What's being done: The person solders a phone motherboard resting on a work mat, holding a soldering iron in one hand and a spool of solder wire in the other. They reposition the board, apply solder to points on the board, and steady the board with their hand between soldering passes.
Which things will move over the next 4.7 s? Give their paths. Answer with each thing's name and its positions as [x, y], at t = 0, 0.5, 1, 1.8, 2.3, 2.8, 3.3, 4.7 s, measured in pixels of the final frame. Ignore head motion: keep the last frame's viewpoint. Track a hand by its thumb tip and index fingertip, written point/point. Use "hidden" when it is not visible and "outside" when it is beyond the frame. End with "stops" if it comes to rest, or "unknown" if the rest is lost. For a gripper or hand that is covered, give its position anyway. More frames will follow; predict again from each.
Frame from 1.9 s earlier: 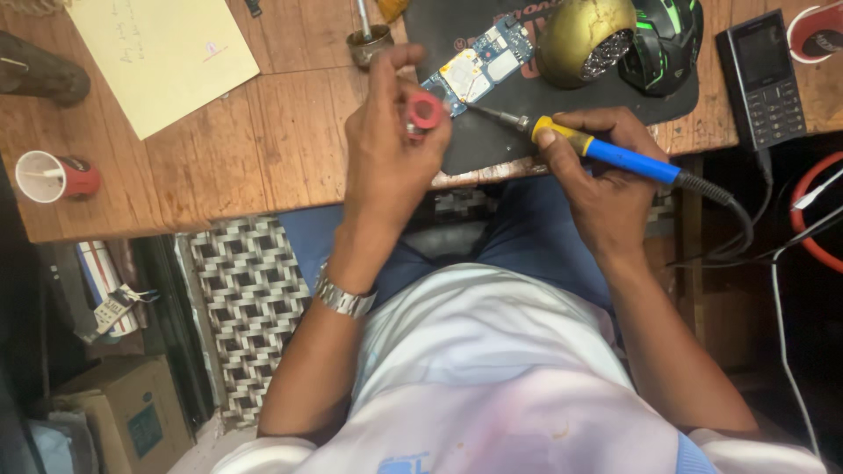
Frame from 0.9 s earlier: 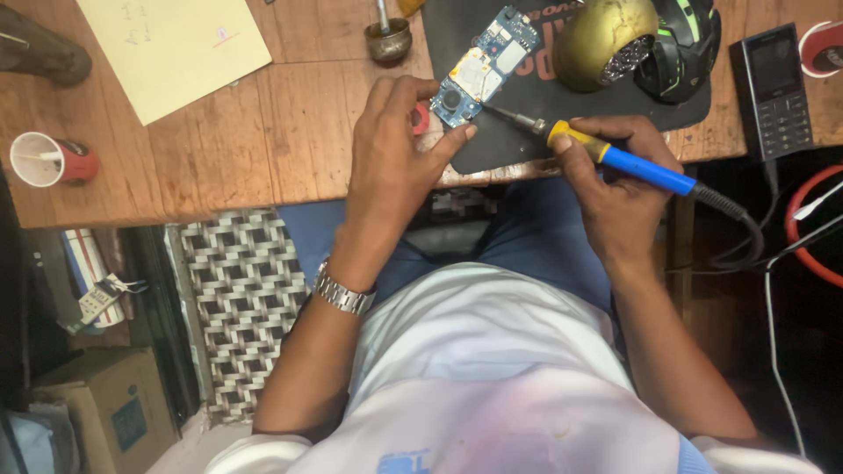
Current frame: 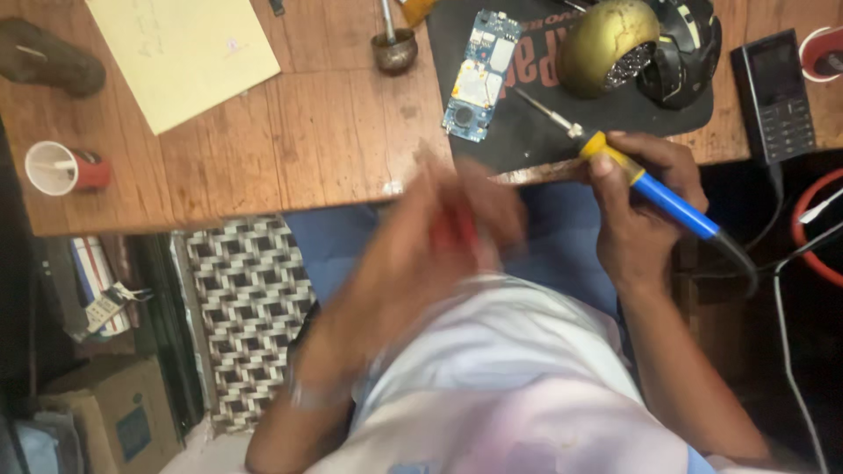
blue and yellow soldering iron: [635, 176] [625, 167] [617, 165] [605, 165] [612, 179] [603, 180] [606, 188] [600, 188]
red solder wire spool: [454, 230] hidden hidden hidden hidden [422, 166] [432, 147] [433, 133]
left hand: [424, 171]/[490, 216] [416, 465]/[482, 466] outside outside/[495, 469] outside/[503, 467] [476, 177]/[467, 161] [459, 131]/[448, 129] [463, 125]/[453, 121]
right hand: [600, 156]/[616, 148] [592, 149]/[610, 138] [583, 150]/[599, 139] [559, 158]/[583, 139] [571, 159]/[596, 160] [565, 164]/[584, 159] [571, 167]/[592, 159] [567, 170]/[583, 166]

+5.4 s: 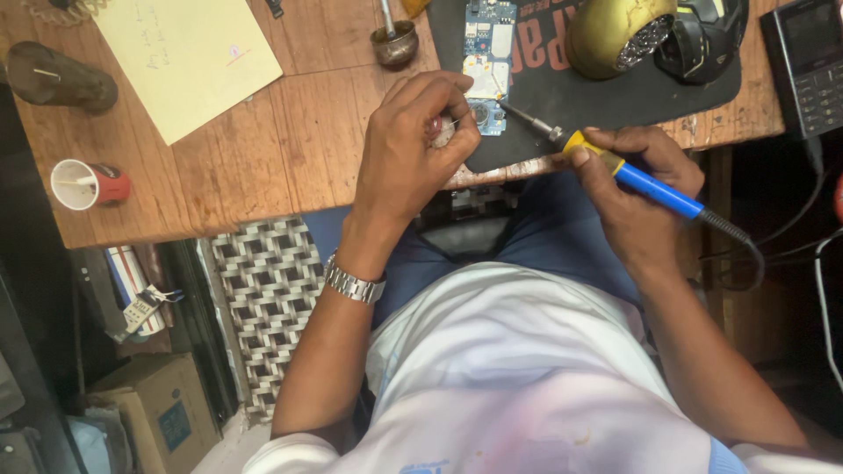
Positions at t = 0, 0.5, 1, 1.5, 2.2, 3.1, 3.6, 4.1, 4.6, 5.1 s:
red solder wire spool: [439, 129] [444, 124] [451, 117] [414, 120] [424, 123] stops
left hand: [467, 118]/[457, 115] [471, 117]/[464, 108] [478, 108]/[467, 102] [453, 99]/[440, 98] [458, 104]/[446, 103] [462, 110]/[447, 110] stops

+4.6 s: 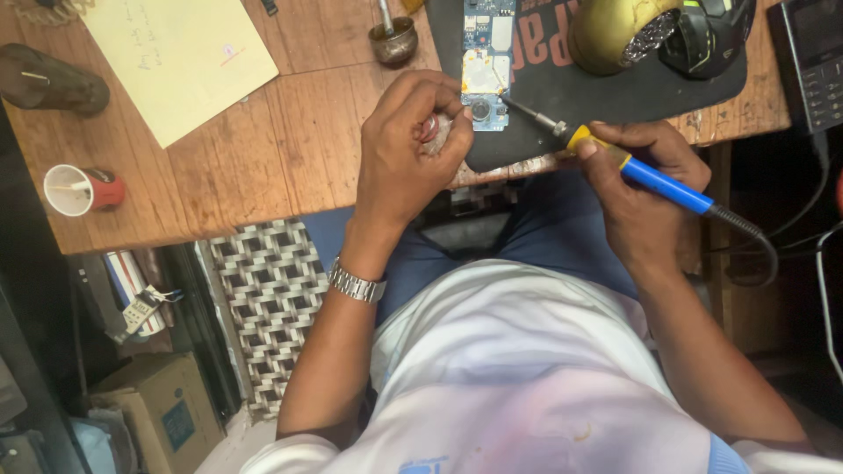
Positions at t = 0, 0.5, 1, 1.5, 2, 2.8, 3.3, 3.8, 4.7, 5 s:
blue and yellow soldering iron: [626, 163] [637, 162] [634, 145] [631, 137] [628, 138] [627, 136] [625, 132] [625, 130] [632, 113] [631, 108]
red solder wire spool: [429, 130] [428, 127] [435, 116] [438, 103] [441, 102] [442, 99] [440, 95] [438, 96] [428, 100] [429, 99]
left hand: [465, 114]/[450, 114] [465, 113]/[450, 113] [466, 109]/[453, 104] [474, 106]/[455, 100] [473, 102]/[457, 97] [474, 101]/[460, 96] [469, 97]/[457, 97] [472, 96]/[458, 88] [455, 104]/[443, 97] [457, 100]/[445, 92]
right hand: [586, 142]/[602, 141] [599, 142]/[615, 136] [594, 126]/[603, 130] [590, 119]/[601, 117] [586, 118]/[598, 116] [586, 116]/[596, 117] [585, 111]/[597, 115] [584, 109]/[594, 113] [584, 99]/[594, 93] [584, 95]/[599, 92]

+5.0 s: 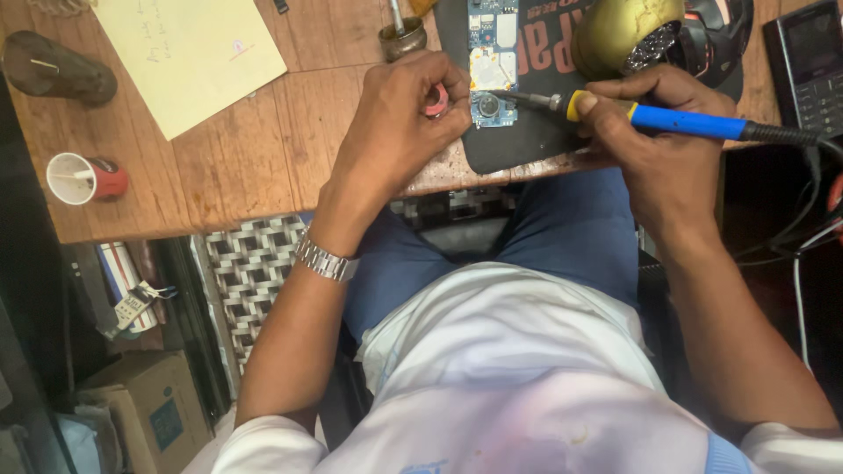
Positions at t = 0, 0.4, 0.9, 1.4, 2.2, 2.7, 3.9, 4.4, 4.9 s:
red solder wire spool: [436, 100] [437, 99] [441, 96] [428, 104] [421, 121] [430, 120] [435, 109] stops
right hand: [587, 101]/[602, 99] [588, 101]/[599, 100] [586, 98]/[595, 98] [586, 99]/[594, 95] [593, 103]/[601, 99] [599, 101]/[606, 97] [584, 98]/[592, 85] stops

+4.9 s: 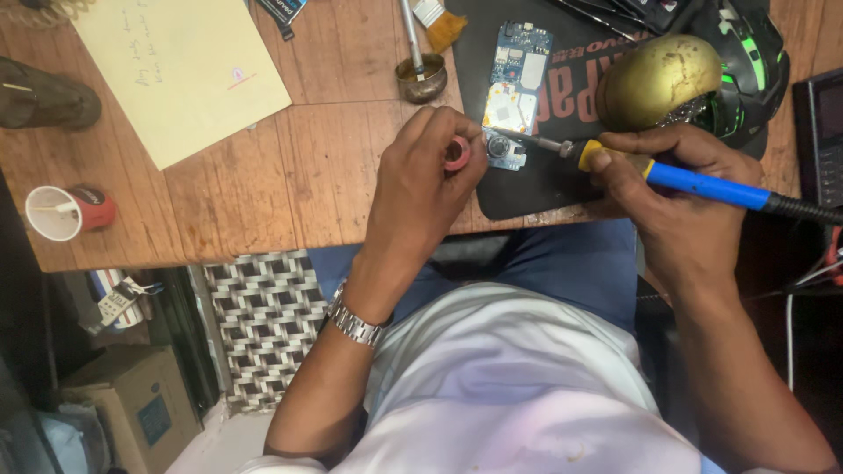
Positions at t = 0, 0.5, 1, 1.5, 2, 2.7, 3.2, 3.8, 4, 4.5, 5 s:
blue and yellow soldering iron: [649, 171] [650, 170] [649, 170] [658, 174] [658, 175] [664, 177] [669, 176] [679, 179] stops
red solder wire spool: [456, 154] [456, 155] [442, 163] stops
left hand: [483, 145]/[468, 136] [484, 145]/[469, 136] [482, 146]/[465, 129] [489, 157]/[467, 136] [489, 157]/[465, 142] [487, 156]/[466, 143] [489, 157]/[468, 144] [489, 157]/[468, 144] [489, 157]/[468, 144] [488, 157]/[467, 141] [487, 154]/[482, 121]
right hand: [601, 156]/[611, 139] [603, 159]/[612, 144] [603, 158]/[611, 143] [610, 158]/[619, 146] [611, 157]/[619, 148] [615, 159]/[625, 147] [621, 159]/[631, 146] [629, 159]/[640, 147] [631, 160]/[643, 150] [636, 162]/[645, 156] [635, 159]/[648, 155]

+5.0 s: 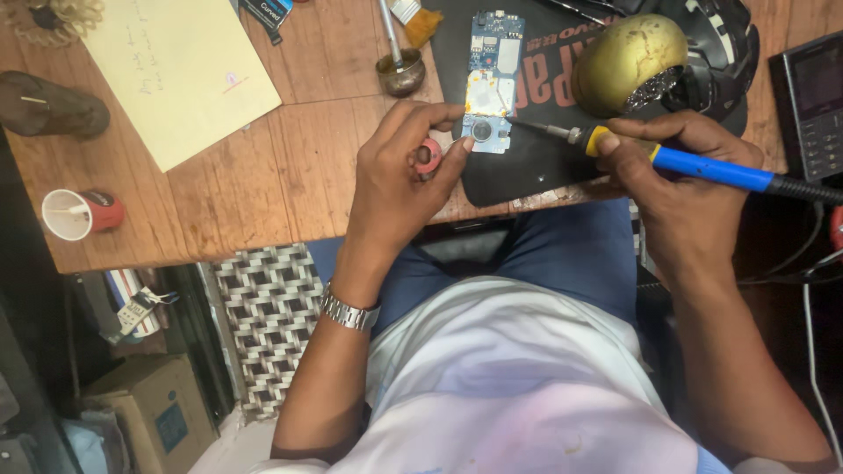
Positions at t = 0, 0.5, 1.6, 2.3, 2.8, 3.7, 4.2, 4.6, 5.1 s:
blue and yellow soldering iron: [656, 157] [657, 155] [650, 161] [642, 164] [632, 172] [628, 171] [632, 168] [629, 170] [639, 160]
blue phone motherboard: [493, 82] [492, 82] [492, 82] [492, 83] [484, 81] [480, 81] stops
left hand: [466, 140]/[458, 108] [466, 141]/[458, 110] [468, 143]/[463, 123] [468, 143]/[466, 125] [470, 148]/[468, 127] [472, 145]/[468, 124] [472, 147]/[468, 126] [470, 146]/[466, 125] [466, 145]/[459, 129]
right hand: [611, 138]/[624, 134] [613, 137]/[625, 132] [605, 140]/[615, 131] [599, 146]/[609, 136] [587, 158]/[600, 139] [585, 162]/[598, 138] [590, 157]/[603, 132] [584, 159]/[596, 140] [595, 147]/[606, 125]

